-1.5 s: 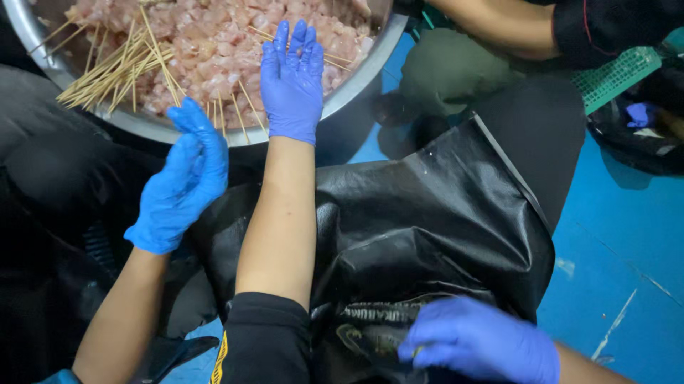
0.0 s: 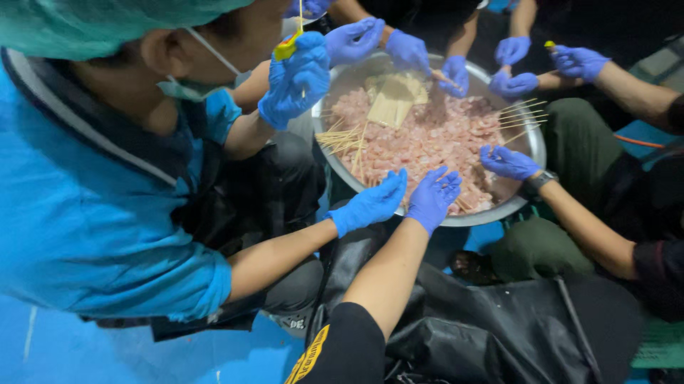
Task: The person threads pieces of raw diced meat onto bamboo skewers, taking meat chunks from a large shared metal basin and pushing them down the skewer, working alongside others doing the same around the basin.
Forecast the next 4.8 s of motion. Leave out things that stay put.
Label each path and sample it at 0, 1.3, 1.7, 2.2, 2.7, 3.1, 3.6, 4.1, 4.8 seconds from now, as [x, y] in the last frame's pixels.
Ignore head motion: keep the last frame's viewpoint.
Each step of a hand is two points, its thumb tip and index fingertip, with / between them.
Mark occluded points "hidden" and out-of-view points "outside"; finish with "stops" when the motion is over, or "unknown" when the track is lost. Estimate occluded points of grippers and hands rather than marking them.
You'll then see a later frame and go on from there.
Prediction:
left hand: [434, 164]/[450, 161] [437, 166]/[454, 161] [433, 170]/[450, 165] [428, 174]/[446, 170] [427, 151]/[441, 146] [449, 143]/[455, 141] [436, 129]/[439, 126] [455, 168]/[446, 166] [448, 201]/[443, 199]
right hand: [478, 141]/[475, 127] [468, 141]/[470, 132] [461, 337]/[460, 327] outside [482, 361]/[484, 358] [492, 186]/[493, 188] [452, 178]/[455, 180] [453, 183]/[454, 188] [498, 178]/[496, 182]

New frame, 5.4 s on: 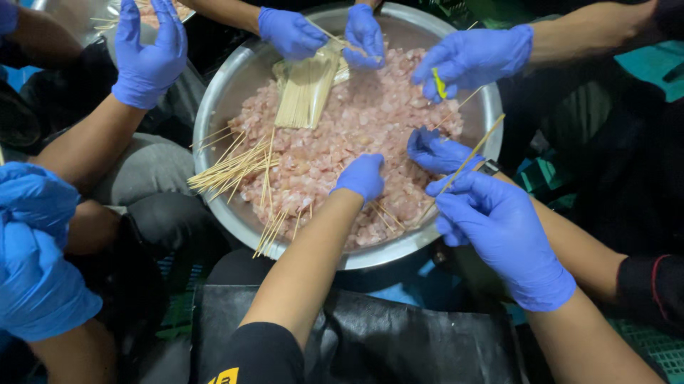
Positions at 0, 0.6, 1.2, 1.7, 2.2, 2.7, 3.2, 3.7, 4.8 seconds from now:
bamboo skewer: [462, 169] [437, 219] [383, 199] [375, 200] [376, 200] [378, 211] [375, 222] [374, 207] [420, 186]
raw meat chunk: hidden hidden [340, 166] [345, 165] [347, 171] [343, 173] [338, 175] [365, 188] [408, 170]
left hand: [376, 176]/[380, 165] [374, 175]/[375, 167] [328, 172]/[351, 155] [322, 159]/[360, 147] [334, 168]/[355, 158] [333, 170]/[355, 171] [327, 170]/[346, 185] [354, 184]/[375, 198] [392, 186]/[391, 185]
right hand: [442, 200]/[433, 191] [428, 213]/[422, 188] [403, 232]/[394, 207] [403, 241]/[399, 214] [403, 248]/[397, 215] [401, 251]/[394, 222] [388, 246]/[378, 237] [388, 234]/[380, 247] [434, 215]/[431, 211]

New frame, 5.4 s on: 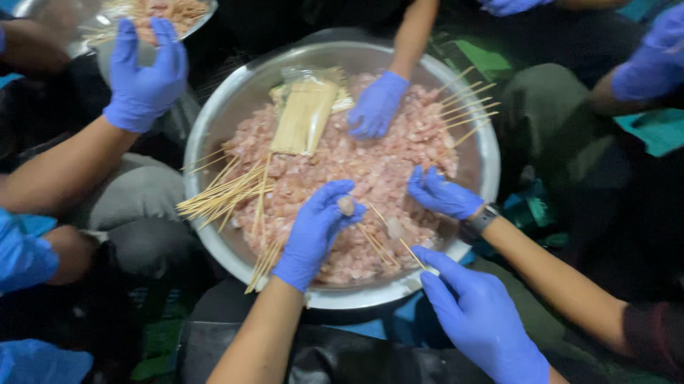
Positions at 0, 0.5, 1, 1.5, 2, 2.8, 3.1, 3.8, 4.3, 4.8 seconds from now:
bamboo skewer: [404, 243] [380, 252] [385, 253] [387, 258] [387, 258] [430, 240] [427, 237] [458, 225] [442, 238] [392, 276]
raw meat chunk: [394, 227] [373, 246] [374, 244] [370, 243] [370, 243] [411, 223] [406, 223] [436, 209] [423, 226] [372, 262]
raw meat chunk: [346, 205] [346, 209] [349, 213] [342, 214] [362, 233] [401, 210] [397, 211] [428, 193] [413, 212] [363, 252]
raw meat chunk: hidden hidden hidden hidden hidden hidden hidden [352, 184] [343, 218] [335, 224]
left hand: [341, 205]/[348, 188] [335, 205]/[342, 194] [343, 212]/[344, 196] [330, 209]/[344, 209] [347, 222]/[369, 222] [378, 212]/[377, 206] [385, 205]/[387, 205] [333, 184]/[349, 181] [344, 228]/[351, 191] [317, 212]/[336, 204]
right hand: [422, 278]/[419, 251] [399, 297]/[392, 257] [401, 290]/[397, 258] [401, 294]/[392, 262] [397, 282]/[386, 275] [435, 271]/[431, 259] [431, 267]/[428, 255] [456, 258]/[452, 246] [447, 278]/[444, 264] [407, 309]/[401, 280]

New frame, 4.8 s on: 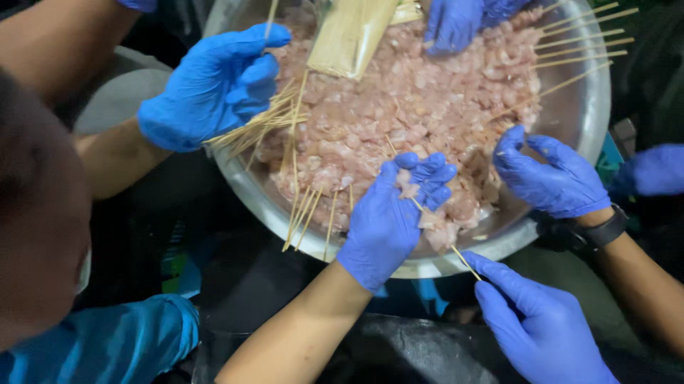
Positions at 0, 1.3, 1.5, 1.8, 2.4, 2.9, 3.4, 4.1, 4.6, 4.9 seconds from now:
bamboo skewer: [451, 245] [440, 253] [438, 253] [431, 246] [430, 239] [382, 225] [341, 212] stops
raw meat chunk: [441, 234] [433, 235] [431, 235] [424, 234] [409, 209] [366, 200] hidden hidden hidden hidden
raw meat chunk: [431, 221] [426, 225] [424, 225] [420, 223] [401, 195] [363, 185] hidden hidden hidden hidden
raw meat chunk: [406, 185] [420, 211] [420, 211] [416, 211] [393, 180] [360, 172] hidden hidden hidden hidden
left hand: [385, 167]/[412, 160] [405, 183]/[421, 203] [409, 187]/[424, 203] [407, 185]/[421, 199] [364, 163]/[408, 162] [394, 187]/[453, 180] [376, 179]/[412, 176] [326, 162]/[349, 155] [317, 159]/[340, 151] [317, 159]/[339, 153]
right hand: [483, 296]/[476, 261] [460, 288]/[447, 273] [458, 284]/[442, 273] [449, 281]/[445, 263] [458, 314]/[443, 279] [367, 296]/[367, 259] [294, 336]/[315, 329] [392, 206]/[394, 207] [392, 200]/[392, 199] [418, 201]/[426, 202]

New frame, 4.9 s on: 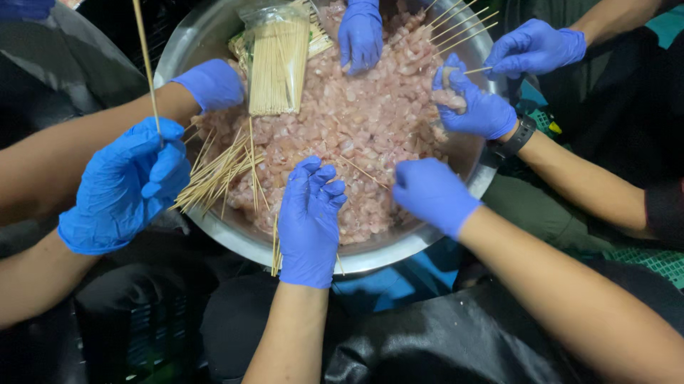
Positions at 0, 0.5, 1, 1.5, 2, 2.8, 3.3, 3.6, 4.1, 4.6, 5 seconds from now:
bamboo skewer: hidden [555, 217] [626, 232] [593, 216] [568, 242] [492, 244] [479, 255] [476, 253] [481, 253] [552, 217] [600, 213]
pink raw meat chunk: hidden hidden hidden hidden hidden [410, 184] [407, 190] [410, 190] [418, 199] [475, 175] [517, 171]
left hand: [297, 175]/[313, 164] [421, 195]/[421, 183] [435, 184]/[437, 182] [442, 192]/[445, 189] [426, 161]/[434, 140] [397, 180]/[414, 163] [394, 180]/[410, 177] [395, 182]/[410, 177] [400, 188]/[416, 183] [392, 169]/[411, 155] [419, 176]/[422, 168]
right hand: [393, 184]/[400, 183] [511, 217]/[507, 205] [566, 234]/[565, 224] [541, 226]/[533, 215] [556, 237]/[540, 227] [432, 105]/[436, 58] [454, 96]/[437, 85] [461, 66]/[436, 65] [454, 136]/[441, 119] [552, 225]/[535, 210] [624, 224]/[601, 212]

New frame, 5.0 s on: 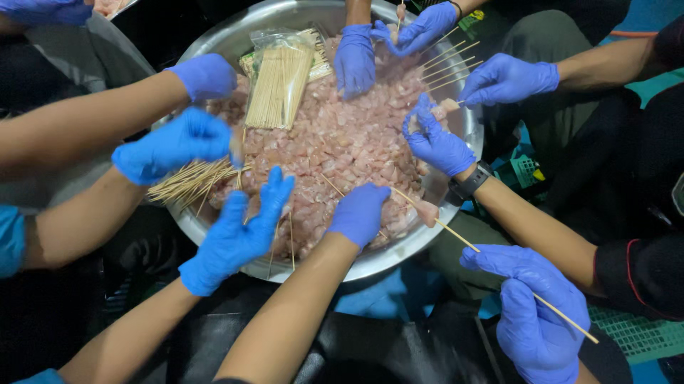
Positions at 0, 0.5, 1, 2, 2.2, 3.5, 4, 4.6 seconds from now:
bamboo skewer: [494, 265] [484, 253] [492, 228] [448, 264] [435, 273] [410, 264] [420, 255] [487, 267]
pink raw meat chunk: [426, 212] [423, 212] [440, 200] [406, 223] [398, 232] [377, 222] [382, 217] [435, 215]
pale raw meat chunk: hidden hidden hidden [355, 202] [349, 198] [352, 206] [360, 202] [414, 197]
left hand: [380, 205]/[385, 198] [379, 199]/[377, 199] [391, 186]/[394, 174] [341, 195]/[355, 188] [334, 193]/[347, 181] [335, 202]/[349, 193] [341, 203]/[368, 191] [380, 214]/[384, 202]
right hand: [511, 278]/[498, 264] [422, 180]/[416, 162] [435, 106]/[421, 97] [436, 102]/[415, 103] [435, 102]/[412, 102] [413, 121]/[383, 119] [435, 273]/[421, 256] [501, 285]/[495, 266]

